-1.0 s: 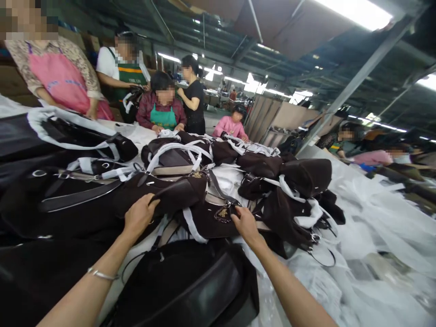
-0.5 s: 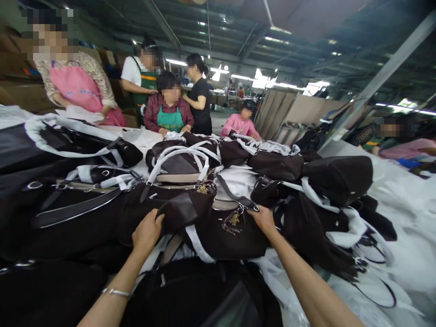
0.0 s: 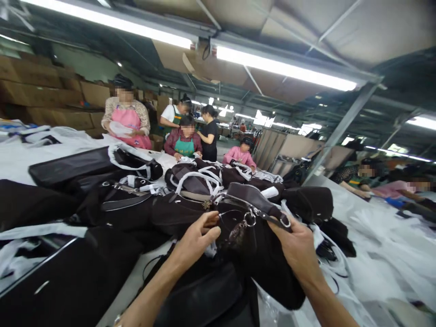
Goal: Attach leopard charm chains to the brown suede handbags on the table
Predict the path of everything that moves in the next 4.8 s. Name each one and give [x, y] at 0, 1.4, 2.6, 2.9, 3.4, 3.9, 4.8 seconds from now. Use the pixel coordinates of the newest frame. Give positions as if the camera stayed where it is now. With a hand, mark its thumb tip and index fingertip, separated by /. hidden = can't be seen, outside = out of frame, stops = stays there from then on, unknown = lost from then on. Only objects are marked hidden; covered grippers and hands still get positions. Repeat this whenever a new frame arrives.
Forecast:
brown suede handbag with gold charm and leather strap: [259, 241] outside outside outside outside outside outside
left hand: [219, 228]/[219, 214] outside outside outside outside [173, 313]/outside outside
right hand: [266, 218]/[265, 217] outside outside outside outside outside outside

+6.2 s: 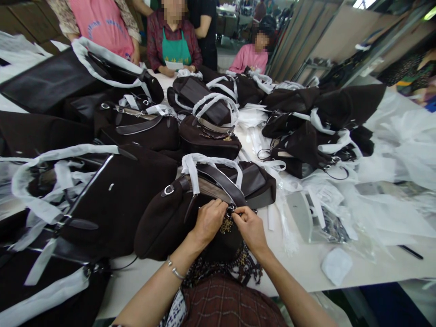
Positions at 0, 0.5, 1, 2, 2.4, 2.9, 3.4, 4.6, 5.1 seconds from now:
left hand: [225, 208]/[225, 212] [229, 208]/[230, 212] [231, 207]/[232, 210] [230, 206]/[232, 208] [232, 207]/[233, 210] [237, 210]/[240, 209] [245, 211]/[243, 214] [238, 211]/[239, 218] [237, 210]/[238, 219]
right hand: [234, 213]/[235, 215] [236, 212]/[236, 214] [239, 213]/[236, 208] [240, 210]/[236, 207] [240, 209]/[237, 209] [244, 211]/[244, 213] [250, 214]/[251, 205] [242, 210]/[242, 209] [239, 210]/[240, 210]

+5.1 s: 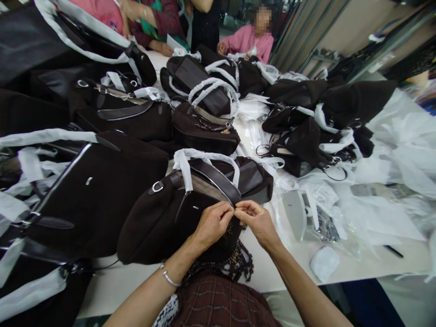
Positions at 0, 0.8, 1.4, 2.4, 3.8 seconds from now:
brown suede handbag with gold charm and leather strap: [177, 221] [178, 223] [179, 222] [191, 223] [209, 129]
left hand: [232, 211]/[233, 221] [233, 218]/[229, 226] [232, 219]/[230, 229] [162, 208]/[150, 195] [187, 115]/[177, 113]
right hand: [235, 211]/[236, 210] [233, 220]/[236, 221] [237, 220]/[237, 226] [231, 228]/[230, 219] [234, 127]/[233, 133]

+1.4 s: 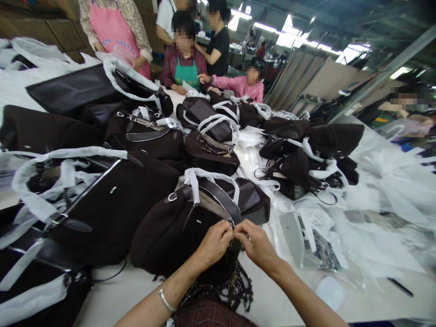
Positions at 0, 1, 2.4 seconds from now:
brown suede handbag with gold charm and leather strap: [185, 232] [195, 235] [213, 152]
left hand: [232, 231]/[230, 240] [172, 217]/[162, 205] [196, 141]/[188, 139]
right hand: [237, 232]/[237, 238] [231, 242]/[230, 236] [235, 152]/[233, 157]

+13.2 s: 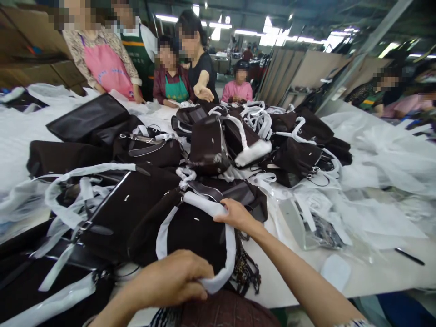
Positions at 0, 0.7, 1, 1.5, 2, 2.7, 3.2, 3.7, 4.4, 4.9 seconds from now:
brown suede handbag with white wrapped handles: [187, 232] [167, 235] [176, 239] [180, 239] [183, 232] [183, 232] [183, 232] [183, 232] [183, 232] [180, 235]
left hand: [210, 298]/[202, 299] [234, 227]/[229, 231] [228, 229]/[224, 230] [240, 227]/[238, 227] [301, 251]/[297, 249] [286, 224]/[289, 229] [291, 226]/[298, 236] [269, 240]/[272, 240] [248, 263]/[248, 286] [222, 231]/[223, 230]
right hand: [217, 218]/[221, 203] [234, 265]/[225, 251] [284, 253]/[278, 252] [286, 233]/[285, 236] [295, 240]/[291, 242] [294, 268]/[290, 272] [289, 256]/[288, 262] [275, 283]/[277, 291] [250, 248]/[244, 247] [237, 224]/[232, 222]

